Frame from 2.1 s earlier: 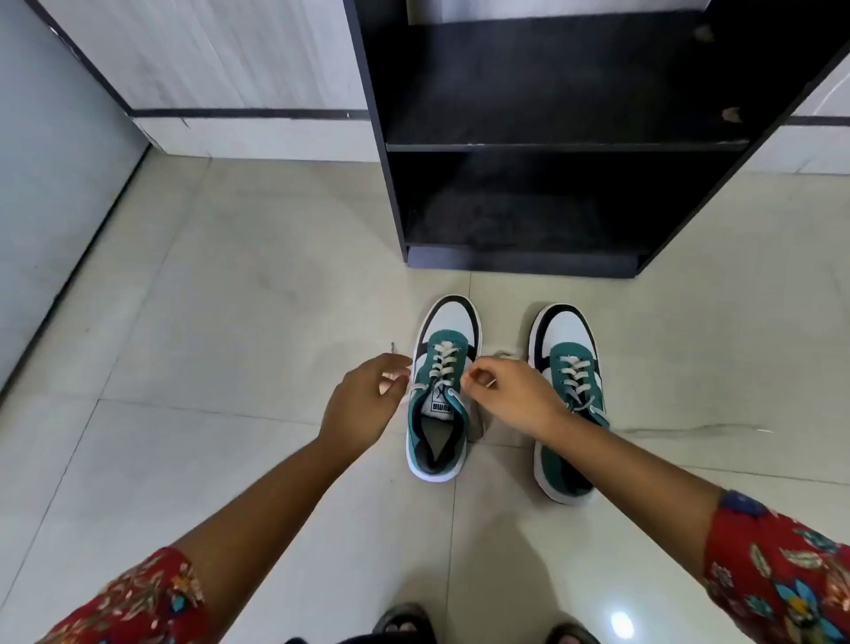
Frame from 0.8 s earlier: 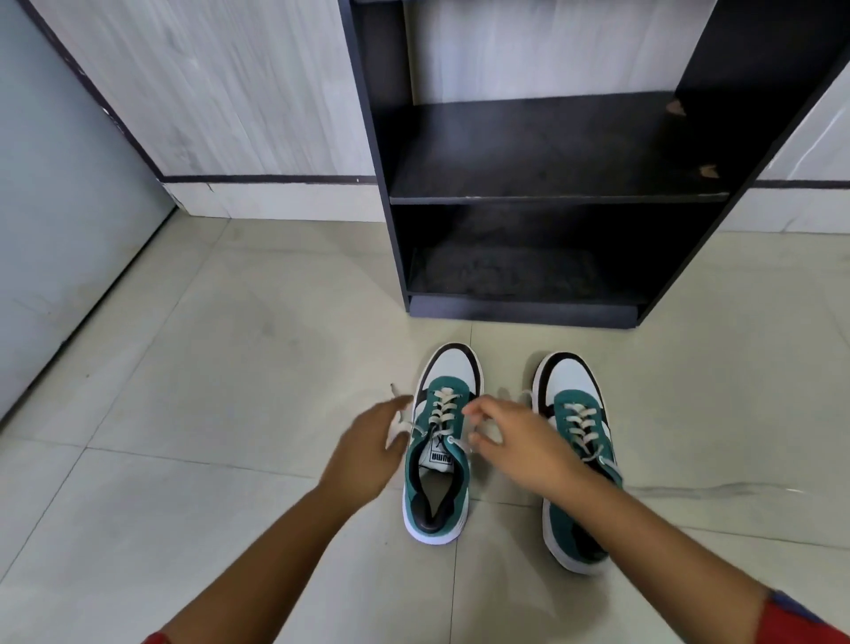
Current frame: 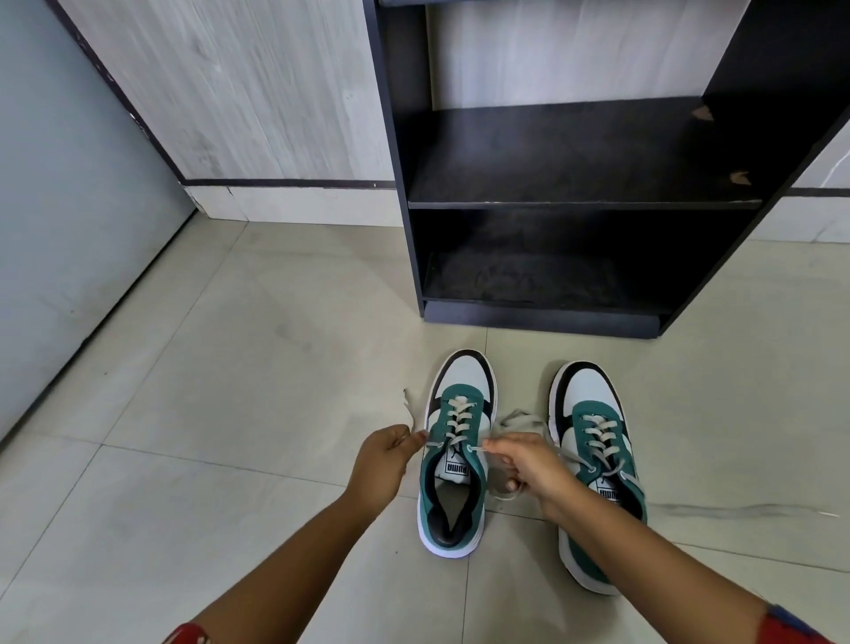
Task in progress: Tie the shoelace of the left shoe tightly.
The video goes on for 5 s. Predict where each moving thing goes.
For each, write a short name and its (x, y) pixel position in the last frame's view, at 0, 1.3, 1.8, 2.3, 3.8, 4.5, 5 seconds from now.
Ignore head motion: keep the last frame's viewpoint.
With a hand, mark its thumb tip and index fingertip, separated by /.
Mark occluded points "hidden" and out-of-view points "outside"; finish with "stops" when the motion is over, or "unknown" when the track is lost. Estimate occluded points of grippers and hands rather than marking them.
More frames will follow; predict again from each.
left hand: (425, 431)/(407, 461) (438, 426)/(421, 451) (432, 414)/(451, 420) (436, 415)/(441, 407) (431, 442)/(437, 434) (430, 442)/(431, 446) (421, 443)/(418, 452)
right hand: (479, 446)/(482, 454) (475, 428)/(482, 463) (478, 418)/(453, 426) (456, 441)/(463, 444) (455, 454)/(479, 458) (477, 448)/(483, 450) (487, 457)/(491, 462)

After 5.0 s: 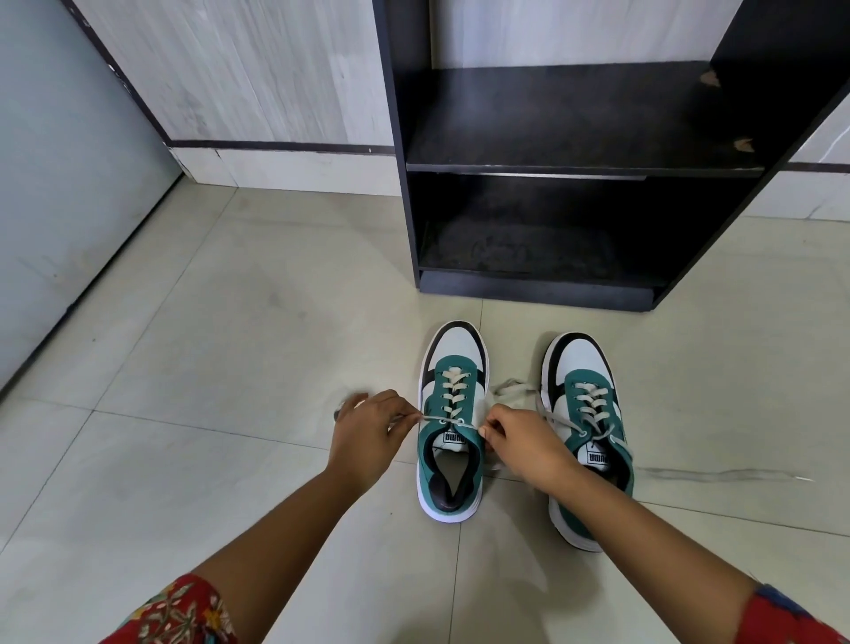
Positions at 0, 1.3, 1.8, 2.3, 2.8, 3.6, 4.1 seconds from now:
left hand: (417, 409)/(414, 417) (455, 389)/(454, 392) (446, 391)/(439, 387) (445, 407)/(427, 402) (450, 397)/(439, 401) (408, 402)/(413, 415) (402, 401)/(403, 411)
right hand: (481, 423)/(485, 428) (460, 391)/(457, 380) (464, 381)/(461, 389) (468, 385)/(467, 409) (451, 414)/(467, 419) (511, 398)/(507, 403) (506, 411)/(501, 413)

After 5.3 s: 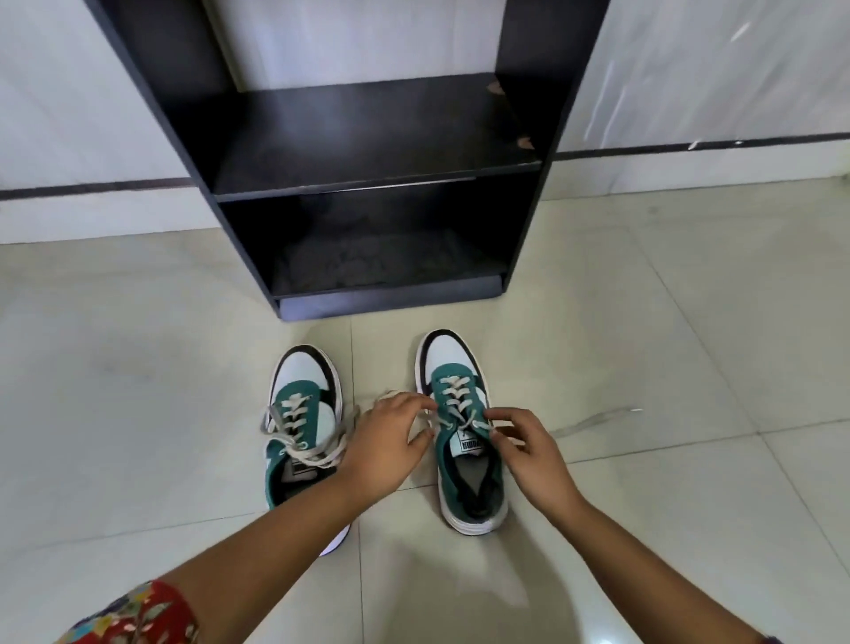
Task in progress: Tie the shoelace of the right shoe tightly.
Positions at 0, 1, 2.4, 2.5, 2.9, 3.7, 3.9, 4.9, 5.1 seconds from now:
left hand: (432, 425)/(439, 403) (420, 426)/(393, 444) (430, 407)/(434, 409) (424, 411)/(427, 412) (429, 392)/(451, 398) (457, 391)/(440, 423) (448, 373)/(440, 411) (430, 426)/(431, 423) (428, 425)/(429, 424)
right hand: (490, 429)/(482, 416) (503, 425)/(530, 442) (484, 418)/(470, 417) (484, 419)/(473, 418) (484, 400)/(459, 409) (461, 419)/(453, 382) (465, 410)/(463, 412) (471, 433)/(476, 434) (477, 429)/(480, 427)

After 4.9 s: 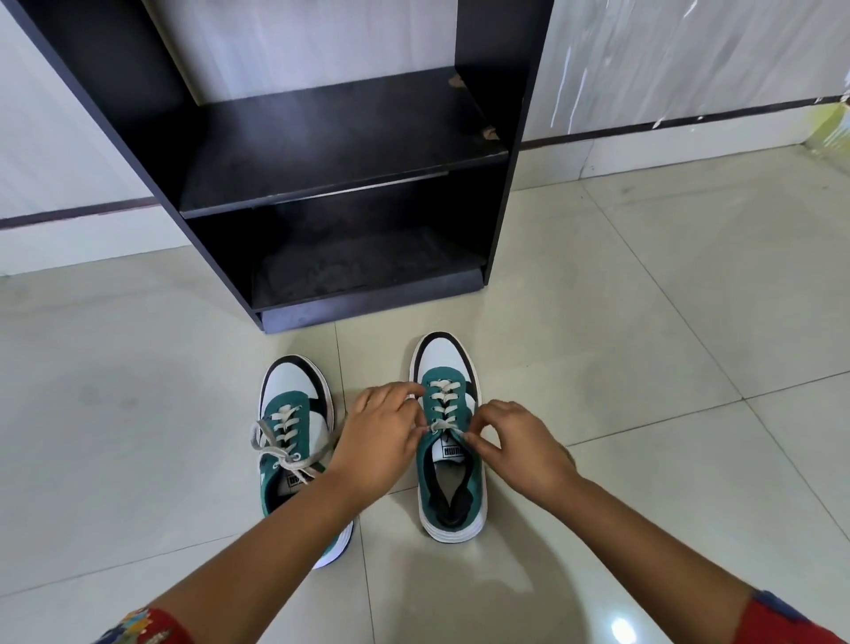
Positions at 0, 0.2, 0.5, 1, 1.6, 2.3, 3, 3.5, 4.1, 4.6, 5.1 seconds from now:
left hand: (422, 425)/(424, 422) (420, 424)/(422, 423) (411, 434)/(407, 439) (410, 429)/(405, 434) (423, 381)/(449, 381) (440, 396)/(437, 397) (416, 421)/(439, 404) (439, 405)/(426, 404) (394, 400)/(393, 413) (392, 389)/(390, 418) (426, 406)/(409, 422)
right hand: (463, 428)/(469, 428) (470, 423)/(472, 420) (479, 433)/(483, 446) (478, 435)/(481, 447) (469, 385)/(449, 382) (449, 397)/(447, 395) (445, 391)/(438, 404) (444, 413)/(456, 420) (514, 414)/(500, 420) (496, 406)/(503, 415) (501, 409)/(514, 415)

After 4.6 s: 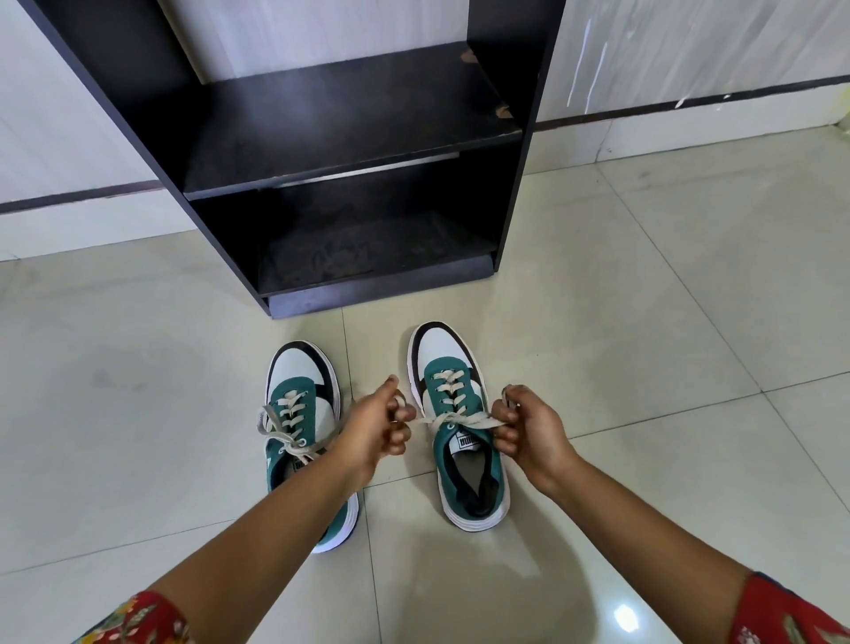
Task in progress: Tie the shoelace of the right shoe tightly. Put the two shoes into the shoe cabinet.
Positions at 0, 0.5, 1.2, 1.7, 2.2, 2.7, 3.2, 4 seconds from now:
teal, white and black sneaker: (307, 441) (307, 441) (307, 441) (306, 443) (319, 424) (204, 184) outside outside
teal, white and black sneaker: (458, 426) (455, 423) (457, 428) (454, 428) (431, 406) (415, 176) outside outside
left hand: (399, 376)/(396, 405) (432, 394)/(416, 410) (409, 376)/(414, 407) (356, 506)/(322, 469) (335, 479)/(318, 473) (207, 316)/(103, 340) unknown
right hand: (504, 395)/(511, 404) (510, 399)/(523, 404) (505, 391)/(499, 405) (451, 512)/(466, 463) (438, 459)/(459, 452) (462, 304)/(534, 321) unknown

